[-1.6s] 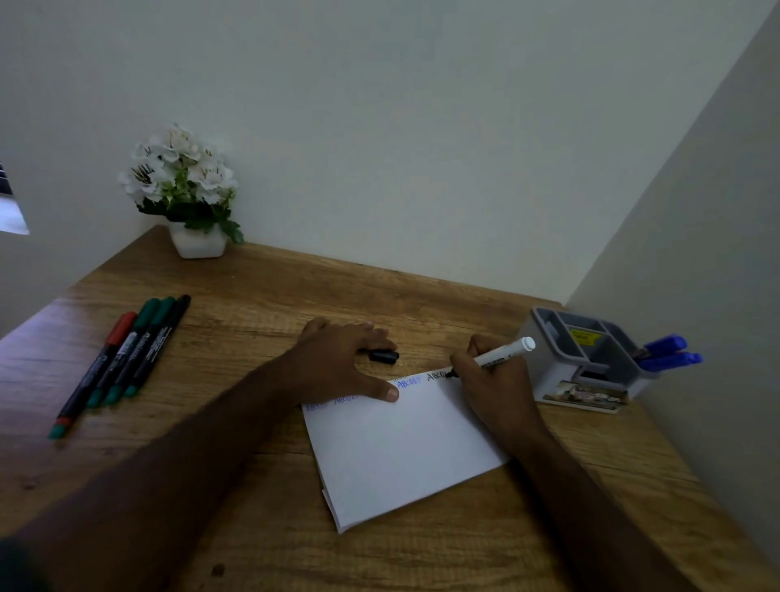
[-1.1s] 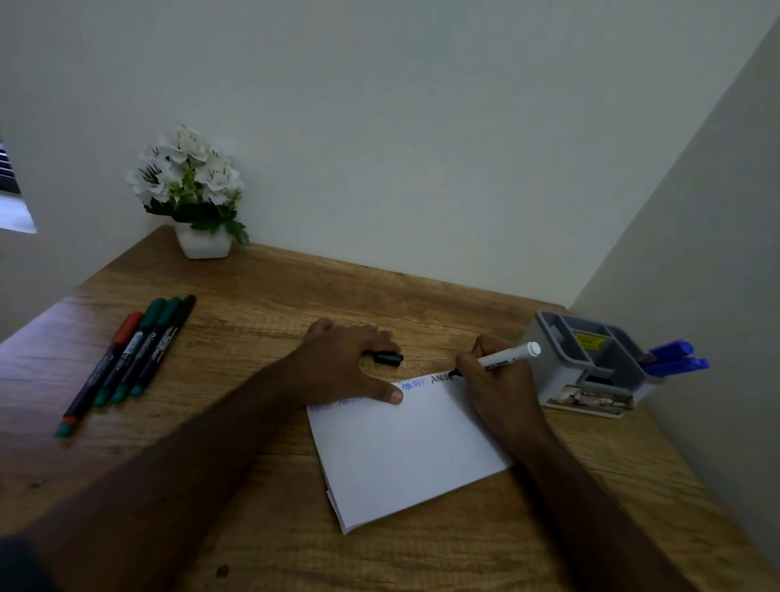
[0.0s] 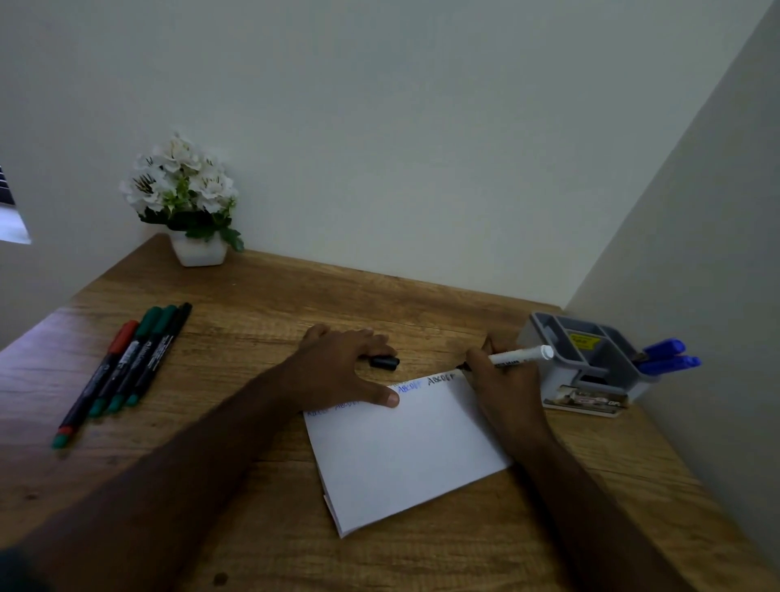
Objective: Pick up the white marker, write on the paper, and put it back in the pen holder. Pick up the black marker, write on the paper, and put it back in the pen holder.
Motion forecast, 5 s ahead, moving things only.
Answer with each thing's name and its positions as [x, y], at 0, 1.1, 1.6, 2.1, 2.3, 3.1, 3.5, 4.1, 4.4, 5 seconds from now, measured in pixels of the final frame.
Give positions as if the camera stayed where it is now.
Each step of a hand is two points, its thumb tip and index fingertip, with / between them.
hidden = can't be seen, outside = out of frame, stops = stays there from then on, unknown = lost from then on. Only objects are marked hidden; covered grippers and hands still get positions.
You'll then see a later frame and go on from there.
white marker: [509, 358] [481, 364] [485, 358] [517, 328] [561, 277] [645, 338] hidden hidden hidden hidden
wide black marker cap: [384, 363] [411, 349] [424, 355] [461, 342] [532, 324] [672, 314] [661, 326] [644, 344] stops
black marker: [160, 353] [160, 353] [160, 353] [160, 353] [160, 353] [160, 353] [160, 353] [160, 353] [160, 353] [182, 337]
left hand: [398, 393]/[397, 343] [410, 352]/[422, 347] [413, 350]/[423, 358] [443, 346]/[455, 354] [469, 340]/[471, 354] [571, 326]/[563, 321] [547, 320]/[541, 318] [211, 329]/[213, 333] [101, 328]/[111, 319] [109, 334]/[119, 324]
right hand: [470, 352]/[478, 371] [452, 354]/[454, 360] [459, 350]/[466, 363] [459, 341]/[449, 333] [524, 318]/[531, 303] [642, 319]/[650, 320] [635, 286]/[632, 297] [279, 349]/[284, 335] [165, 351]/[146, 340] [184, 351]/[201, 320]

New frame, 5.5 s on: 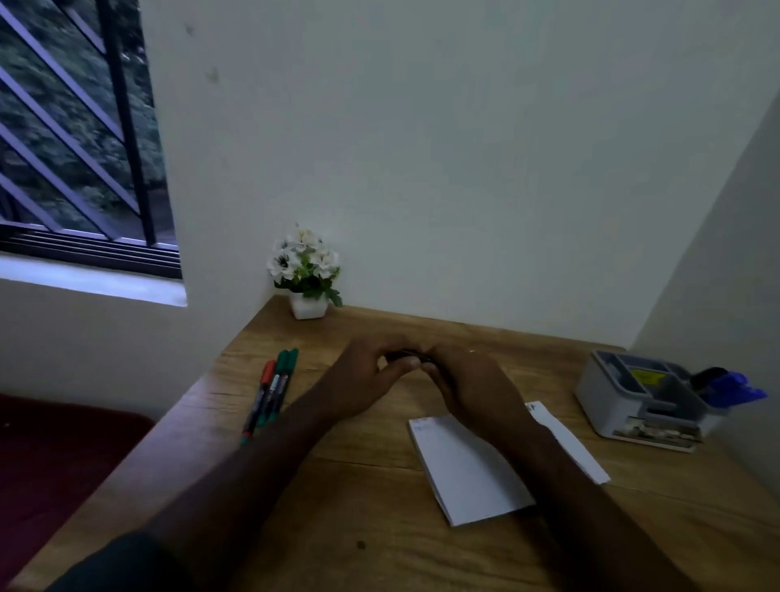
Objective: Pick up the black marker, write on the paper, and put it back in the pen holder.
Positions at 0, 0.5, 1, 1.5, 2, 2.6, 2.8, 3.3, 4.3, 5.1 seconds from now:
black marker: [436, 366] [502, 360] [496, 407] [472, 406] [462, 417] stops
slim black marker cap: [405, 356] [414, 366] [417, 393] stops
left hand: [416, 358]/[426, 348] [417, 360]/[425, 361] [422, 392]/[430, 386] [424, 417]/[432, 384] stops
right hand: [423, 363]/[416, 357] [489, 353]/[473, 340] [466, 373]/[450, 395] [425, 413]/[423, 419] [414, 418]/[428, 434] [411, 416]/[428, 433] [413, 417]/[429, 432] [411, 418]/[430, 436] [415, 414]/[433, 430] [416, 414]/[432, 431]

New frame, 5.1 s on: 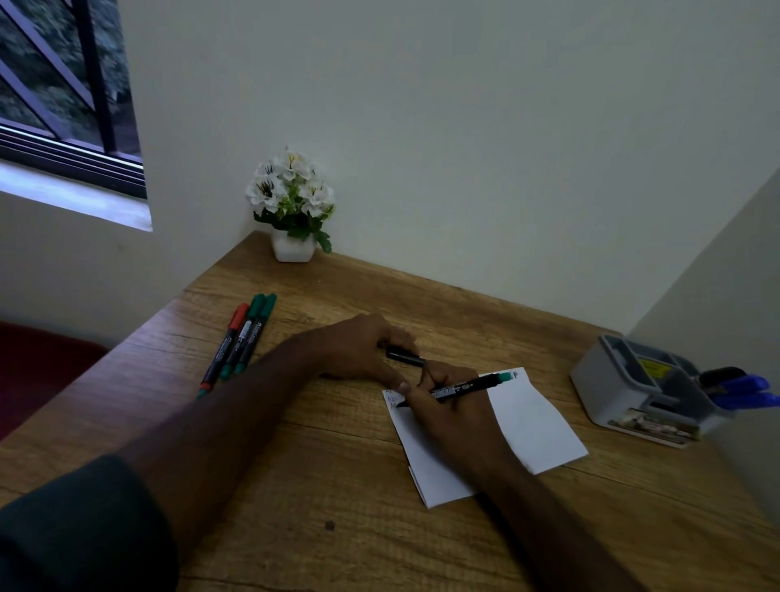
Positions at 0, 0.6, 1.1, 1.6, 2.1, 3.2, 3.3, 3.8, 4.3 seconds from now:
black marker: [457, 389] [460, 387] [463, 387] [463, 387] [462, 385] [464, 384] [471, 382] [514, 371] [511, 369]
slim black marker cap: [406, 356] [405, 357] [405, 357] [406, 357] [405, 357] [405, 356] [405, 357] [404, 344] [423, 342]
left hand: [409, 384]/[421, 348] [408, 384]/[421, 346] [410, 386]/[422, 350] [410, 386]/[422, 346] [409, 384]/[422, 345] [412, 385]/[423, 345] [412, 387]/[422, 346] [408, 346]/[419, 341] [426, 336]/[430, 337]
right hand: [404, 383]/[420, 402] [407, 379]/[424, 401] [407, 377]/[427, 399] [410, 378]/[427, 399] [409, 377]/[428, 396] [414, 379]/[431, 396] [424, 377]/[435, 395] [481, 350]/[475, 362] [487, 351]/[486, 365]

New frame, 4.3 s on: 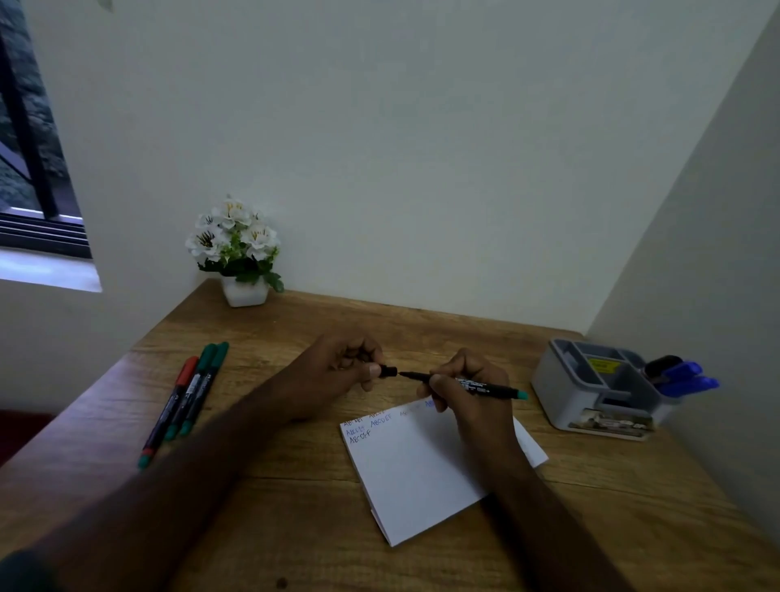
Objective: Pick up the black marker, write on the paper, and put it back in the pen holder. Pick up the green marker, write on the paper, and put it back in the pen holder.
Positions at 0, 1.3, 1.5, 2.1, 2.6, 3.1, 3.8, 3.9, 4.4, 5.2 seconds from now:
black marker: [468, 386] [482, 336] [511, 308] [615, 364] [609, 367] [615, 369] stops
slim black marker cap: [381, 370] [441, 358] [516, 361] [658, 348] [641, 343] [632, 360] stops
green marker: [204, 389] [204, 389] [204, 389] [204, 389] [204, 389] [204, 389] [223, 370] [226, 370] [373, 352] [441, 347]
green marker cap: [219, 355] [219, 355] [219, 355] [219, 355] [219, 355] [219, 355] [227, 358] [230, 357] [351, 340] [370, 353]
left hand: [376, 366]/[381, 366] [436, 369]/[435, 376] [465, 369]/[458, 383] [552, 379]/[540, 384] [537, 371]/[526, 379] [357, 366]/[344, 384] [168, 374]/[166, 362] [174, 375]/[169, 365] [325, 358]/[327, 332] [371, 354]/[375, 354]
right hand: [435, 372]/[433, 388] [458, 347]/[444, 339] [522, 340]/[525, 322] [636, 354]/[640, 359] [624, 330]/[638, 346] [370, 358]/[388, 375] [208, 391]/[234, 363] [222, 389]/[239, 366] [362, 353]/[367, 348] [444, 361]/[412, 333]

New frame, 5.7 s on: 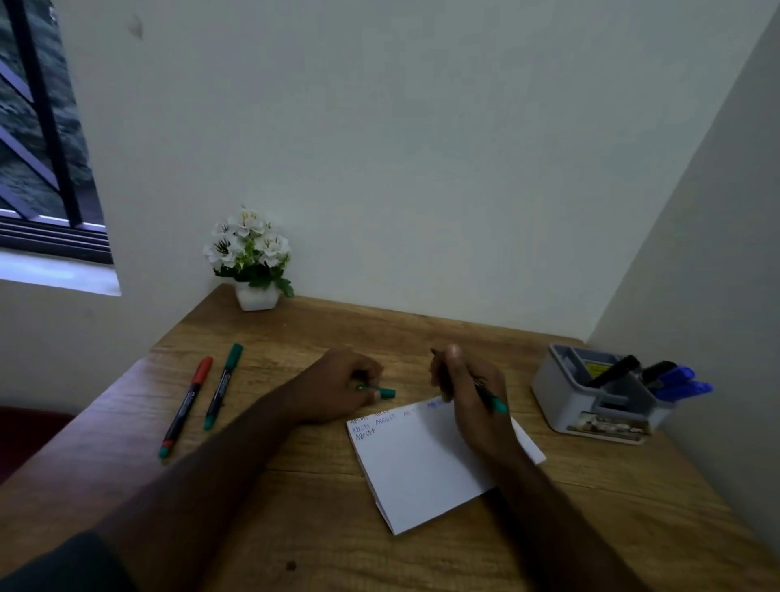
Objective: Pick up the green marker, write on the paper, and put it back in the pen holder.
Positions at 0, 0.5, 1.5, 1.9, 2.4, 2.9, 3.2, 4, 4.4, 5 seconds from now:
green marker: [474, 385] [447, 415] [434, 413] [437, 411] stops
left hand: [380, 396]/[373, 393] [386, 417]/[389, 372] stops
right hand: [451, 344]/[431, 370] [403, 415]/[410, 424] [394, 413]/[412, 431] [394, 412]/[412, 428] [393, 411]/[414, 427] [395, 411]/[415, 425] [396, 411]/[417, 426] [400, 409]/[416, 422] stops

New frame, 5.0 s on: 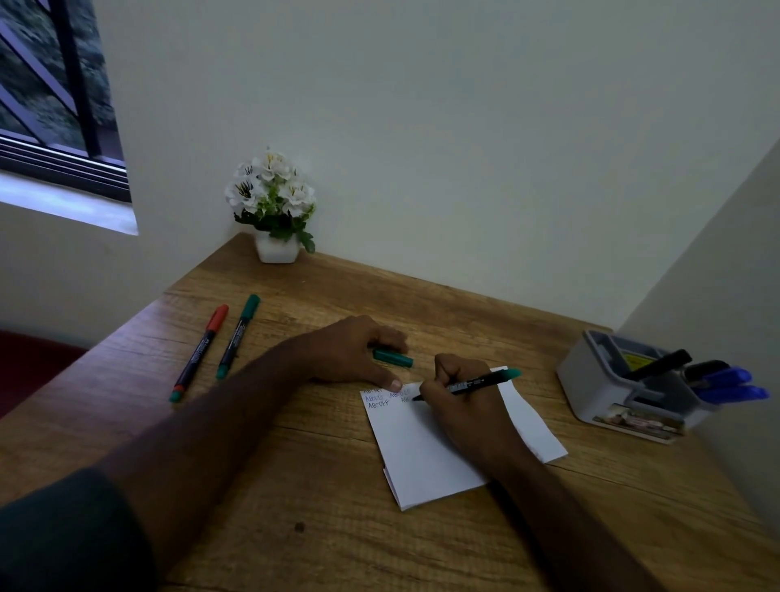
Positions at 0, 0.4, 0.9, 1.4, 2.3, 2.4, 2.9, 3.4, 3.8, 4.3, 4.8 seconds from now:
green marker: [468, 385] [469, 383] [469, 383] [474, 383] [505, 370] [509, 370] [514, 369] [490, 365] [503, 344] [610, 277] [652, 351]
green marker cap: [392, 358] [392, 357] [392, 358] [393, 358] [398, 340] [406, 332] [422, 340] [435, 352] [453, 343] [659, 297] [672, 334]
left hand: [403, 384]/[412, 344] [402, 384]/[411, 344] [402, 385]/[411, 344] [402, 384]/[412, 344] [402, 347]/[412, 334] [409, 338]/[418, 325] [426, 347]/[434, 337] [436, 357]/[440, 352] [448, 358]/[446, 345] [517, 325]/[508, 334] [572, 350]/[557, 355]
right hand: [423, 381]/[442, 395] [426, 380]/[444, 395] [425, 379]/[439, 395] [430, 380]/[448, 395] [471, 353]/[463, 361] [478, 355]/[474, 358] [483, 351]/[476, 365] [454, 353]/[462, 365] [451, 351]/[458, 348] [635, 291]/[633, 279] [632, 343]/[647, 341]

